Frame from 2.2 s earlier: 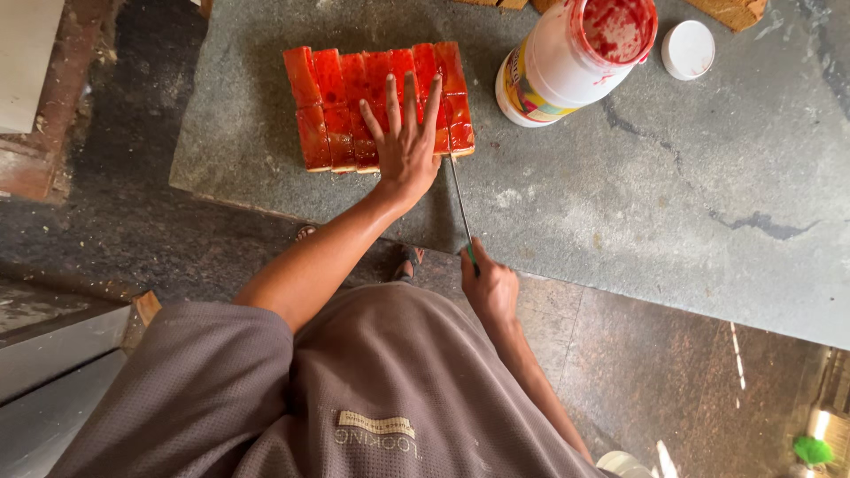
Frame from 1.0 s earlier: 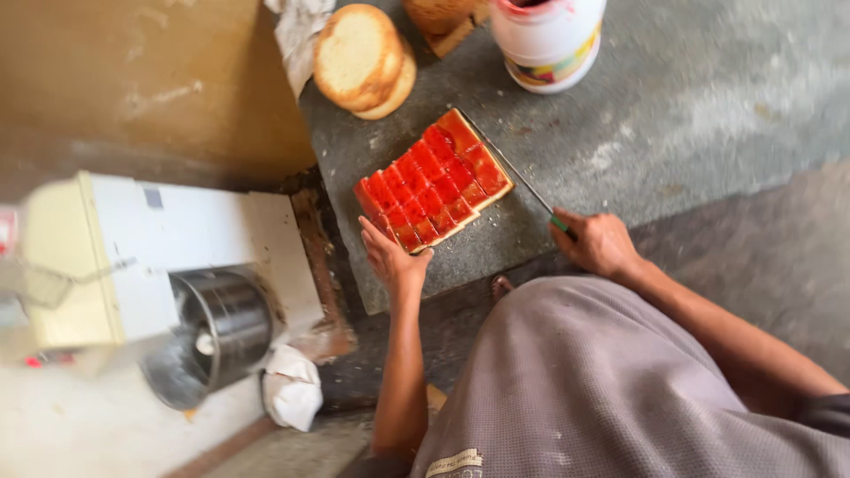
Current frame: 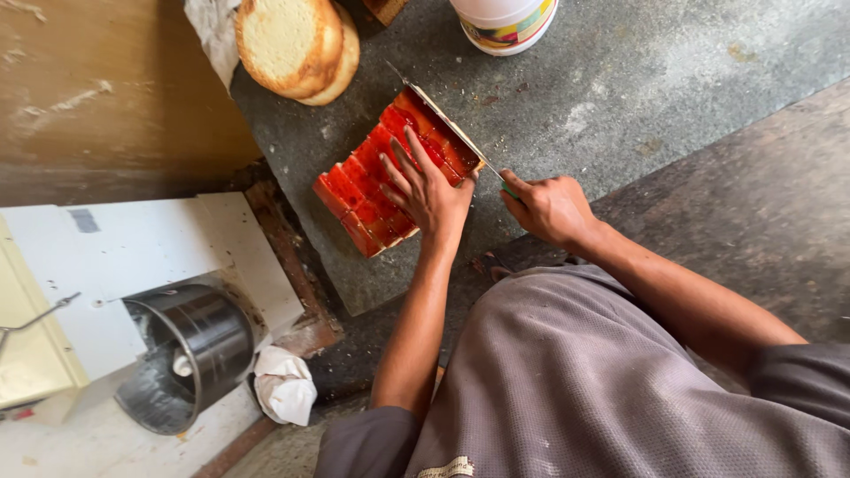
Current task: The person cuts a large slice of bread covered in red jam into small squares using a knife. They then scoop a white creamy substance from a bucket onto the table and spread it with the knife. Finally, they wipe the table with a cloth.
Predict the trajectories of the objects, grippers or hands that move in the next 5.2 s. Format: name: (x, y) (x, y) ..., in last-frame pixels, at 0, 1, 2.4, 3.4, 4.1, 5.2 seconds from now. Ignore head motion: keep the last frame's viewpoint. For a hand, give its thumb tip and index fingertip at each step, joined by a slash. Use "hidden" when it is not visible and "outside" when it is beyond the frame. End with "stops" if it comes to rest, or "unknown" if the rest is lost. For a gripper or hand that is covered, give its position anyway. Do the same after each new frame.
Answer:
long knife with green handle: (460, 137) (485, 142) (449, 124) (496, 142) (500, 139) (423, 167)
small jam-topped bread piece: hidden hidden hidden (391, 95) (391, 95) (380, 80)
left hand: (476, 174)/(405, 129) (478, 167)/(412, 110) (476, 155)/(410, 106) (478, 167)/(393, 123) (338, 240)/(318, 245) (305, 231)/(313, 224)
right hand: (502, 197)/(500, 169) (525, 197)/(519, 173) (507, 167)/(503, 142) (557, 198)/(550, 168) (566, 177)/(569, 154) (402, 82)/(368, 35)

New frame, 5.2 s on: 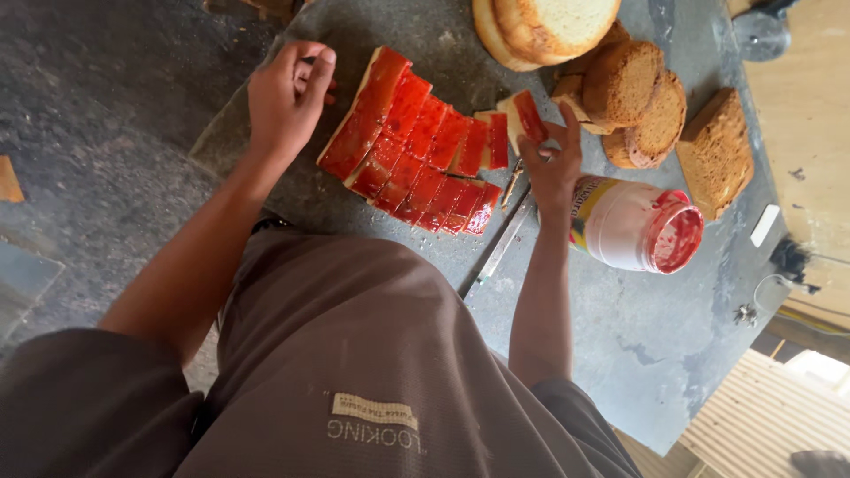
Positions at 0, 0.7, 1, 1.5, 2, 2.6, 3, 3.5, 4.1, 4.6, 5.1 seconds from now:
sliced bread slab topped with red jam: (409, 150) (409, 150) (409, 150) (409, 150) (409, 150) (409, 150) (409, 150) (409, 150) (418, 158) (433, 163) (429, 165)
small jam-topped bread piece: (523, 119) (572, 250) (602, 279) (627, 267) (581, 243) (573, 281) (580, 201) (515, 154) (501, 170) (504, 175) hidden
left hand: (329, 58)/(326, 52) (339, 63)/(329, 63) (339, 68)/(327, 68) (339, 68)/(328, 70) (530, 227)/(533, 198) (546, 270)/(550, 260) (467, 178)/(466, 154) (346, 94)/(335, 68) (446, 77)/(414, 65) (400, 76)/(363, 9) (378, 211)/(360, 103)
right hand: (522, 143)/(566, 105) (576, 294)/(599, 229) (618, 321)/(587, 253) (638, 302)/(601, 200) (597, 278)/(578, 214) (583, 317)/(565, 247) (565, 218)/(606, 191) (540, 150)/(552, 129) (494, 118)/(492, 123) (498, 231)/(528, 185) (429, 236)/(531, 198)

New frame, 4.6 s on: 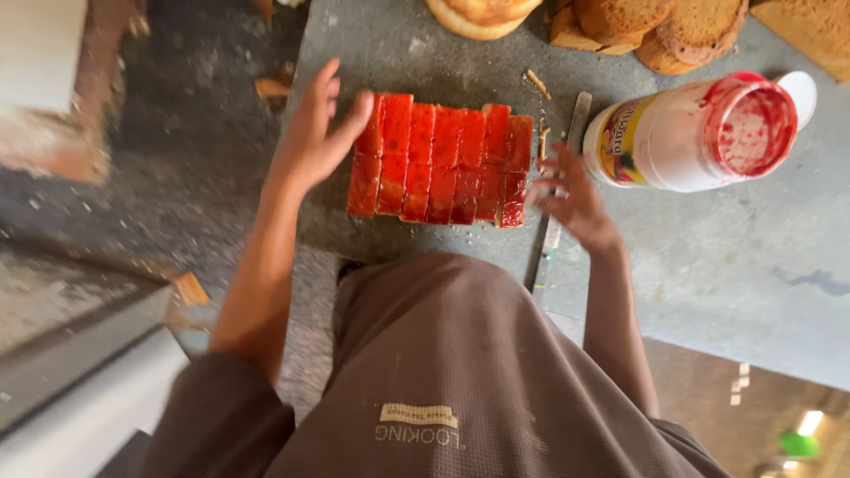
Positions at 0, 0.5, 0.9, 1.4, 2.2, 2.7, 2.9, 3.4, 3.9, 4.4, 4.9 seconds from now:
sliced bread slab topped with red jam: (436, 162) (439, 165) (413, 101) (395, 83) stops
white plastic jam jar: (688, 134) (688, 134) (688, 134) (688, 134) (688, 134) (688, 134) (688, 134) (688, 134) (688, 134) (688, 134) (741, 90)
round white jar lid: (800, 97) (800, 97) (800, 97) (800, 97) (800, 97) (800, 97) (792, 95) (822, 158) (793, 154) (752, 115) (837, 33)
left hand: (366, 103)/(328, 63) (406, 224)/(346, 140) (377, 160)/(295, 77) (368, 177)/(295, 138) (362, 167)/(300, 142) (490, 201)/(444, 182) (492, 196)/(450, 176) (490, 195)/(453, 179) (478, 202)/(438, 187) (469, 213)/(436, 195) (483, 143)/(448, 109)
right hand: (530, 200)/(553, 142) (467, 229)/(553, 155) (442, 190)/(530, 102) (632, 187)/(660, 171) (769, 217)/(782, 207) (764, 107)/(838, 99) (750, 100)/(818, 87) (752, 179)/(825, 133) outside (804, 47)/(779, 52) (845, 37)/outside

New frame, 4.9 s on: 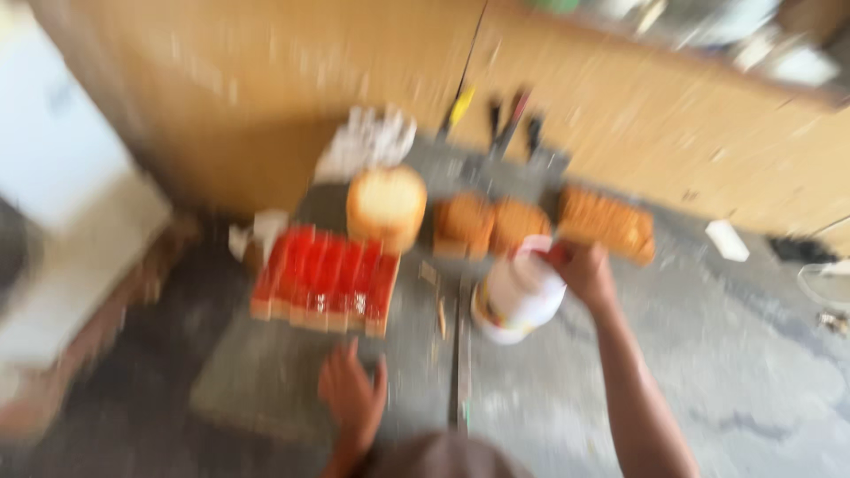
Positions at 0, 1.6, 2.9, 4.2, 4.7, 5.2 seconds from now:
long knife with green handle: (464, 356) (464, 356) (523, 392) (509, 465) outside outside
left hand: (381, 359)/(351, 337) (570, 56)/(572, 21) (318, 451)/(268, 427) (282, 477)/(251, 457) outside outside
right hand: (543, 258)/(554, 256) (579, 371)/(588, 349) (545, 424)/(539, 411) outside outside outside

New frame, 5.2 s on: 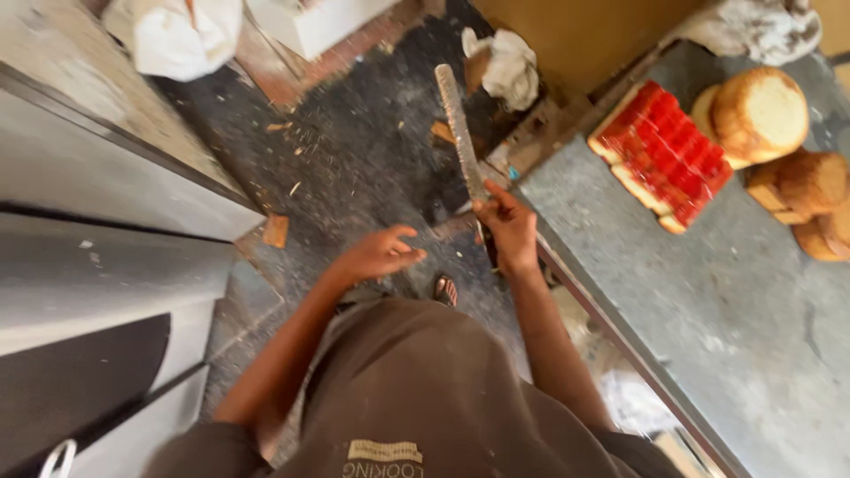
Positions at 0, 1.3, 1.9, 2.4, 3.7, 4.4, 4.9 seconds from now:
long knife with green handle: (464, 153) (536, 54) outside outside (533, 91) (662, 116) (669, 228)
stained white wiping cloth: (750, 29) (750, 29) (739, 36) outside outside (743, 15) (717, 22)
left hand: (419, 254)/(411, 232) (576, 149)/(556, 130) (571, 20)/(568, 24) (537, 15)/(545, 32) (484, 156)/(485, 168) (564, 148)/(552, 171) (577, 203)/(556, 217)
right hand: (475, 209)/(482, 187) (741, 73)/(746, 57) (715, 43)/(744, 25) outside outside (622, 132)/(607, 129) (817, 337)/(784, 329)

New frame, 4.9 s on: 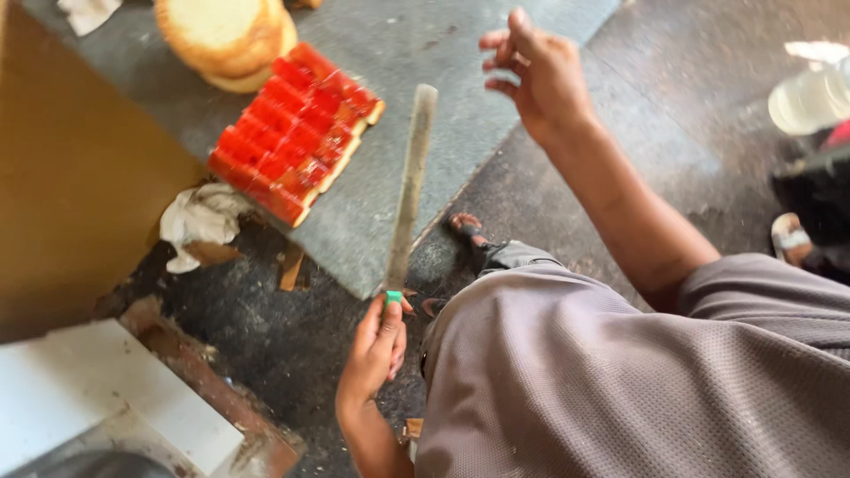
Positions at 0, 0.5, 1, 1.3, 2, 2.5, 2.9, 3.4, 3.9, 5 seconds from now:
long knife with green handle: (409, 206) (543, 40) outside outside outside outside (480, 185) (431, 243) outside outside
left hand: (393, 304)/(409, 313) (512, 137)/(521, 155) (549, 10)/(524, 5) (512, 46)/(493, 40) (670, 24)/(646, 40) (801, 28)/(712, 66) (619, 210)/(578, 233) (592, 231)/(558, 249) (580, 97)/(537, 100) (560, 33)/(513, 29)
right hand: (519, 22)/(510, 54) (589, 50)/(564, 50) outside outside outside outside (521, 141)/(511, 147) (471, 191)/(463, 207) outside outside/(680, 8)

